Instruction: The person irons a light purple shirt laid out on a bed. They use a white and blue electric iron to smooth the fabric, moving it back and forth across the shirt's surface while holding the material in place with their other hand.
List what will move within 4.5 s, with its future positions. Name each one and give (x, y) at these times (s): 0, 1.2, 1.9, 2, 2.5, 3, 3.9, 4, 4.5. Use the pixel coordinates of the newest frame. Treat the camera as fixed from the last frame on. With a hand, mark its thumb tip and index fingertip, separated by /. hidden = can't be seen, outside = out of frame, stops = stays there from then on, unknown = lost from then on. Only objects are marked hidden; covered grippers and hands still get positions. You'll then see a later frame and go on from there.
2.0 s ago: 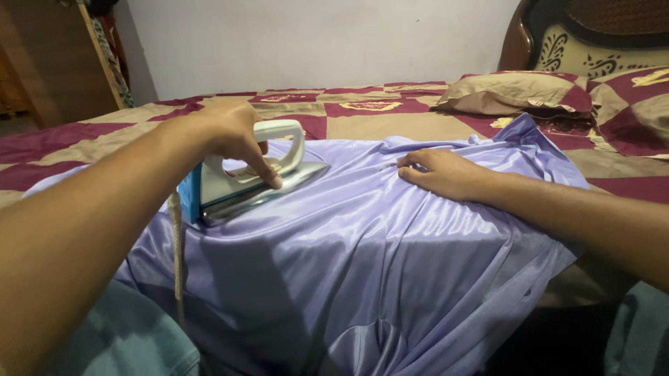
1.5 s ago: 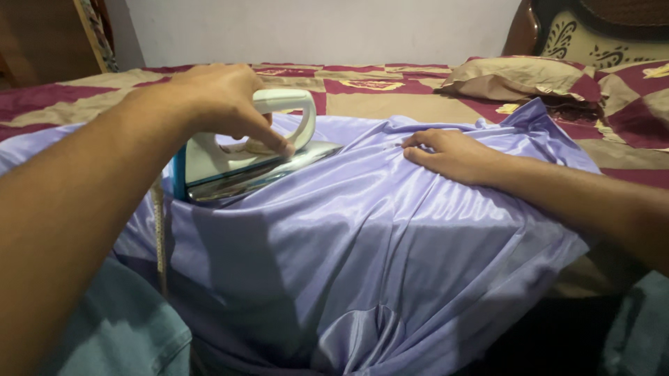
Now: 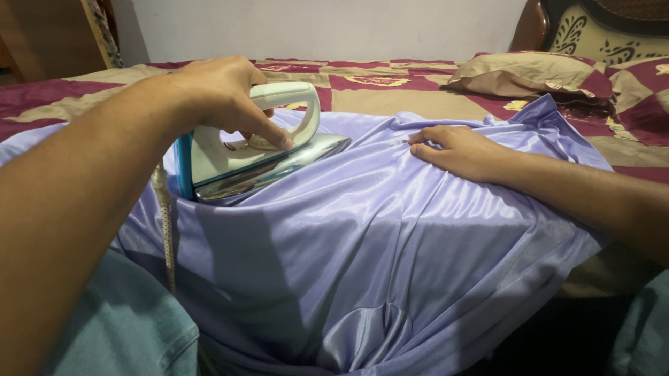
white and blue electric iron: (256, 148) (263, 136) (264, 136) (263, 136) (271, 135) (293, 148) (227, 134) (227, 130) (285, 144)
left hand: (275, 151)/(261, 118) (285, 131)/(269, 105) (280, 139)/(258, 120) (285, 135)/(255, 123) (320, 103)/(270, 121) (346, 104)/(289, 128) (268, 89)/(211, 107) (267, 84)/(206, 100) (335, 117)/(293, 120)
right hand: (414, 151)/(413, 143) (415, 152)/(413, 145) (415, 151)/(413, 144) (414, 152)/(413, 144) (414, 151)/(412, 143) (415, 151)/(412, 145) (453, 167)/(459, 172) (466, 170)/(478, 178) (418, 145)/(448, 161)

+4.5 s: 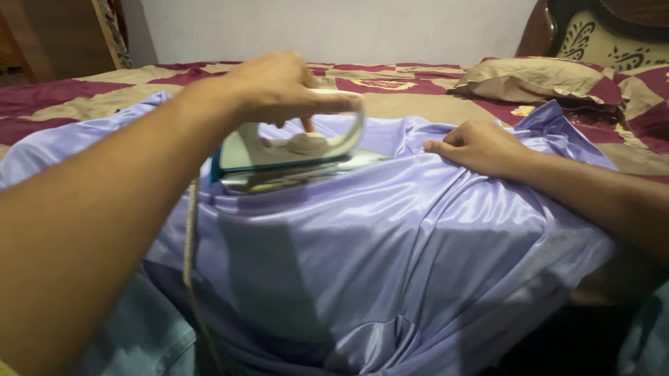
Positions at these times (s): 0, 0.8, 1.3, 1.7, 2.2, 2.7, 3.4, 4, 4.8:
white and blue electric iron: (295, 146) (245, 134) (262, 145) (267, 140) (232, 132) (248, 139) (288, 138) (276, 133) (280, 129)
left hand: (346, 120)/(303, 122) (265, 127)/(229, 107) (280, 153)/(263, 127) (292, 142)/(261, 113) (249, 136)/(218, 107) (265, 144)/(252, 118) (304, 139)/(284, 122) (292, 137)/(271, 115) (298, 133)/(274, 108)

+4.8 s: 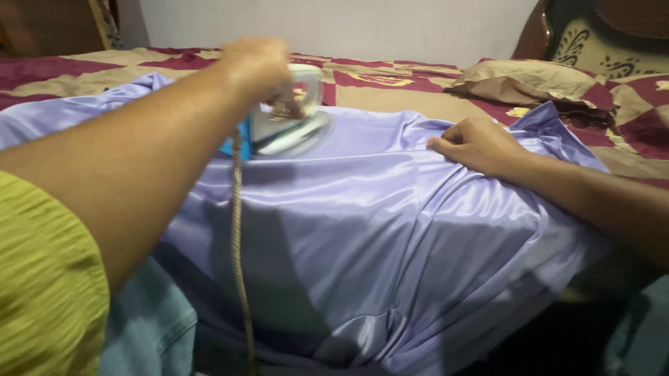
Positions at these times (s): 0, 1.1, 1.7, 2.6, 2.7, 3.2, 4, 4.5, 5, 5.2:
white and blue electric iron: (277, 117) (268, 127) (253, 118) (294, 131) (301, 137) (257, 122) (270, 129) (297, 127) (205, 121) (209, 121)
left hand: (296, 122)/(272, 95) (288, 130)/(255, 106) (269, 117)/(252, 91) (320, 141)/(313, 128) (327, 145)/(319, 131) (272, 123)/(242, 102) (294, 129)/(263, 104) (298, 128)/(268, 105) (221, 118)/(186, 91) (224, 121)/(191, 96)

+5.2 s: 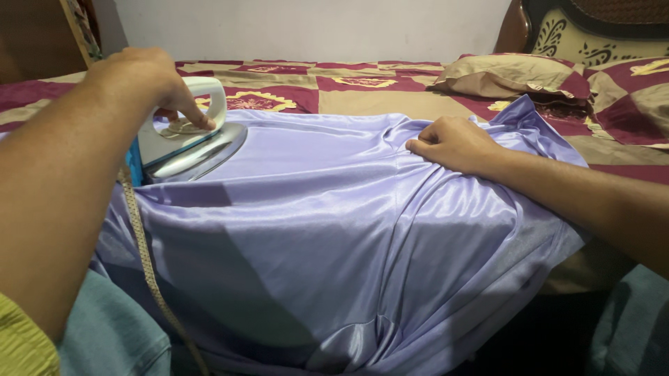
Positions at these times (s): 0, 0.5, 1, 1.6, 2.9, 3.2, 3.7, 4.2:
white and blue electric iron: (186, 137) (191, 138) (192, 138) (204, 138) (210, 138) (256, 148) (329, 160) (173, 136)
left hand: (202, 136)/(166, 114) (206, 137)/(170, 117) (209, 136)/(169, 114) (227, 136)/(190, 116) (231, 139)/(194, 117) (288, 149)/(246, 125) (361, 162)/(319, 134) (192, 137)/(151, 114)

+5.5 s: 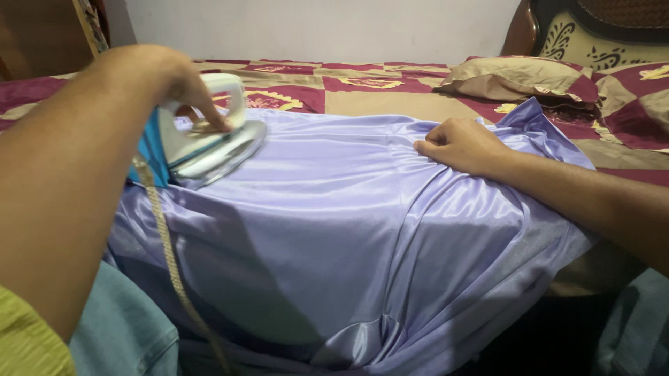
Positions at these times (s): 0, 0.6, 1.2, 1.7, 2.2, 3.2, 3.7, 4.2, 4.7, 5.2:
white and blue electric iron: (204, 134) (207, 142) (385, 153) (386, 154) (445, 131) (433, 131) (433, 132) (423, 137) (401, 134) (472, 129)
left hand: (223, 135)/(185, 118) (228, 95)/(205, 96) (382, 75)/(391, 93) (275, 152)/(255, 132) (270, 151)/(249, 139) (273, 149)/(249, 137) (273, 151)/(250, 138) (273, 150)/(250, 137) (260, 149)/(249, 138) (260, 151)/(248, 137)
right hand: (416, 147)/(438, 157) (414, 147)/(437, 158) (401, 85)/(394, 120) (385, 83)/(366, 114) (443, 79)/(435, 89) (441, 81)/(456, 93) (429, 88)/(449, 83) (416, 92)/(426, 101) (394, 92)/(411, 87) (456, 86)/(478, 85)

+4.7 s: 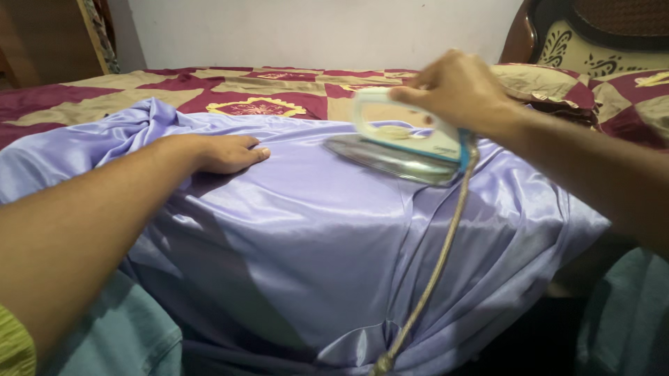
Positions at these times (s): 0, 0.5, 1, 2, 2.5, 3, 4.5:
white and blue electric iron: (403, 139) (473, 134) (343, 180) (426, 126) (346, 168) (446, 124) (460, 124)
left hand: (266, 153)/(256, 143) (267, 154)/(254, 142) (269, 151)/(266, 146) (260, 153)/(257, 142) (246, 153)/(256, 144) stops
right hand: (396, 98)/(412, 94) (457, 92)/(478, 92) (405, 167)/(354, 142) (438, 97)/(442, 97) (396, 125)/(363, 122) (449, 99)/(456, 101) (464, 92)/(475, 96)

